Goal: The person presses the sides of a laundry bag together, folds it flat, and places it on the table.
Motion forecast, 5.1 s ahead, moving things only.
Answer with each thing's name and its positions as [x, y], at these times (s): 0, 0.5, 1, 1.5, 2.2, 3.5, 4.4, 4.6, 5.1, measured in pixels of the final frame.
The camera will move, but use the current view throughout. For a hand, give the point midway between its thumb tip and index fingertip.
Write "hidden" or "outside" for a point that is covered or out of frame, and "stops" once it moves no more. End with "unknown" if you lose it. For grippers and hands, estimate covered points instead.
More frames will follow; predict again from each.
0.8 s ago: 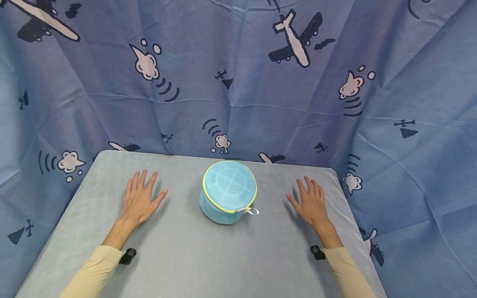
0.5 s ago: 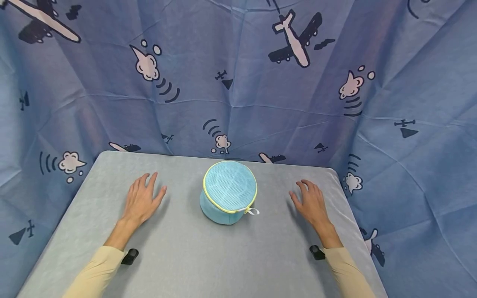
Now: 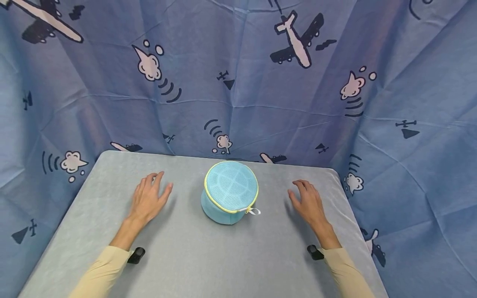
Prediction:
round blue mesh laundry bag with yellow trim: [230, 192] [230, 192] [230, 192] [230, 192] [230, 192] [229, 193] [227, 200] stops
left hand: [176, 178] [182, 177] [191, 176] [200, 175] [211, 176] [216, 180] [214, 186] [213, 187] [213, 190]
right hand: [299, 186] [294, 184] [289, 182] [282, 180] [271, 178] [260, 181] [255, 186] stops

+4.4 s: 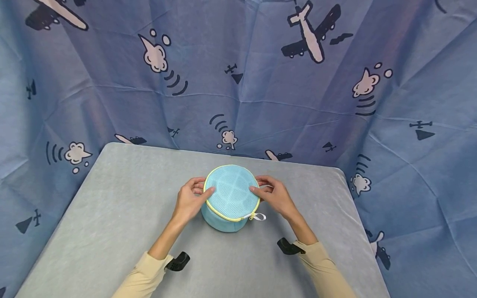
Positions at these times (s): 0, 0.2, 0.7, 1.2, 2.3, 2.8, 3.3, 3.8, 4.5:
round blue mesh laundry bag with yellow trim: [231, 197] [230, 198] [230, 199] [229, 201] [227, 205] stops
left hand: [218, 183] [218, 184] [218, 187] [217, 190] [216, 196] [216, 198] [219, 200] [227, 209] [226, 210]
right hand: [260, 184] [260, 184] [260, 186] [257, 188] [254, 193] [252, 195] [250, 196] [244, 206] [242, 207]

